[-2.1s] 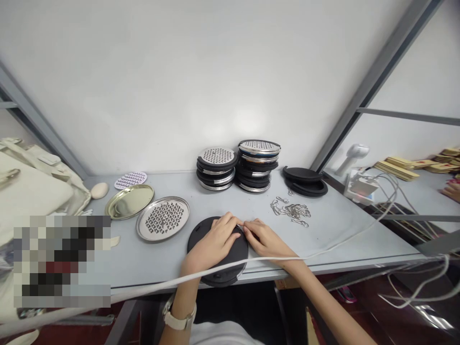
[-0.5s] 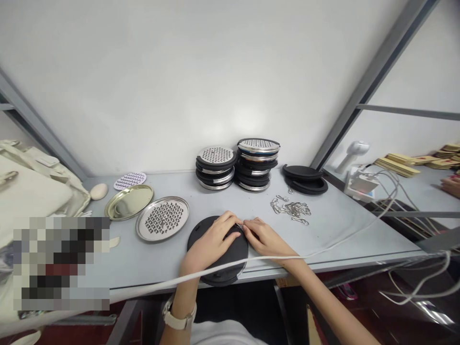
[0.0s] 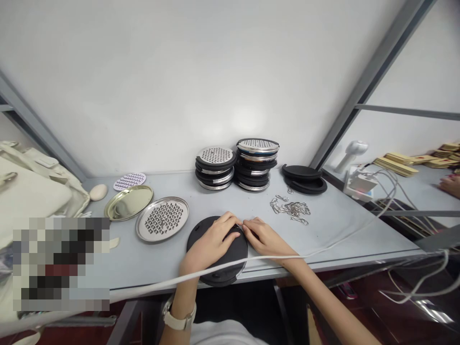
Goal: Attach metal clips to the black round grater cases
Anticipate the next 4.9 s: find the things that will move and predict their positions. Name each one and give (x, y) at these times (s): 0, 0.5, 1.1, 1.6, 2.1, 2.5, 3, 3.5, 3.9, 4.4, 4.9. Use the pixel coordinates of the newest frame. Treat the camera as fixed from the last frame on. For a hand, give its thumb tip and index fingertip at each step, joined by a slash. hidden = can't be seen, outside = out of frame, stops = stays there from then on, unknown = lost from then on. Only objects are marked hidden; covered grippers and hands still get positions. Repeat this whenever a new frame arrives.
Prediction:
small metal clip: (241, 226) (241, 226) (241, 226) (242, 226) (242, 226) (241, 225) (242, 225) (244, 227) (256, 219) (255, 218) (244, 226)
left hand: (239, 233)/(247, 230) (240, 234)/(247, 229) (239, 234)/(248, 229) (238, 232)/(246, 228) (238, 232)/(246, 229) (238, 232)/(246, 229) (239, 232)/(246, 232) (240, 232)/(249, 231) (240, 232)/(248, 230) (232, 237)/(237, 232) (236, 236)/(240, 233)
right hand: (243, 227)/(242, 237) (243, 227)/(243, 239) (243, 228)/(242, 238) (244, 229)/(242, 237) (244, 229)/(242, 237) (244, 229)/(242, 237) (244, 228)/(247, 240) (245, 228)/(253, 240) (259, 221)/(270, 233) (259, 221)/(262, 231) (246, 224)/(255, 237)

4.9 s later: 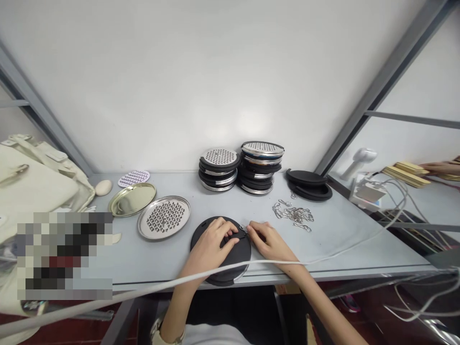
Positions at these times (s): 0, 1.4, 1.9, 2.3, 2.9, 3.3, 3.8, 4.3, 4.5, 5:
small metal clip: (245, 229) (247, 225) (253, 223) (249, 229) stops
right hand: (247, 227)/(256, 241) (249, 226)/(251, 233) (255, 222)/(252, 226) (251, 226)/(250, 231) (249, 227)/(244, 225) (250, 227)/(243, 222) (249, 228)/(243, 225) stops

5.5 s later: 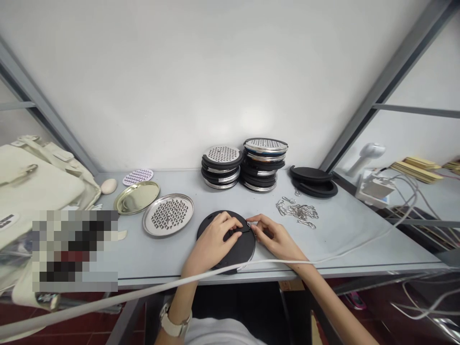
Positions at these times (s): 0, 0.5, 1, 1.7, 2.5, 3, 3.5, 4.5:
right hand: (253, 226)/(248, 224) (253, 225)/(248, 225) (253, 225)/(247, 226) (252, 226)/(249, 227) (253, 227)/(250, 226) (255, 236)/(249, 225) stops

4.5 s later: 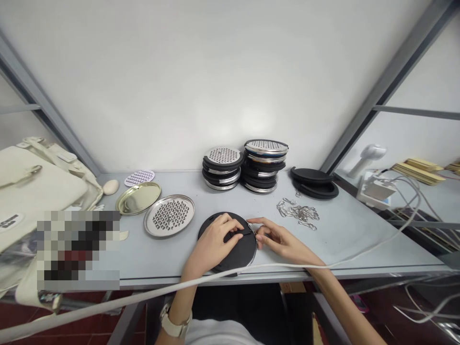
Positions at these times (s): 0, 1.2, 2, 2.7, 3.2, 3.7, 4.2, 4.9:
right hand: (258, 235)/(247, 220) (255, 229)/(248, 223) (259, 237)/(248, 222) (259, 240)/(247, 221) (257, 239)/(247, 224) (258, 239)/(249, 224) (256, 233)/(259, 237) (255, 228)/(257, 235)

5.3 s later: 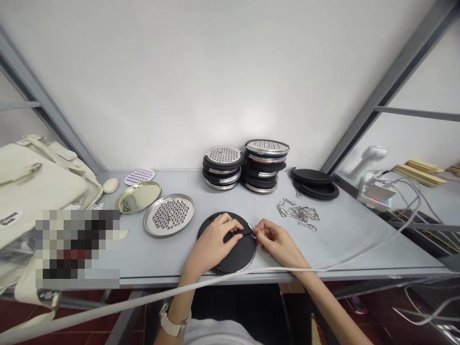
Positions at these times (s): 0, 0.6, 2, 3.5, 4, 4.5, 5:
right hand: (253, 228)/(259, 238) (254, 226)/(257, 232) (253, 229)/(252, 225) stops

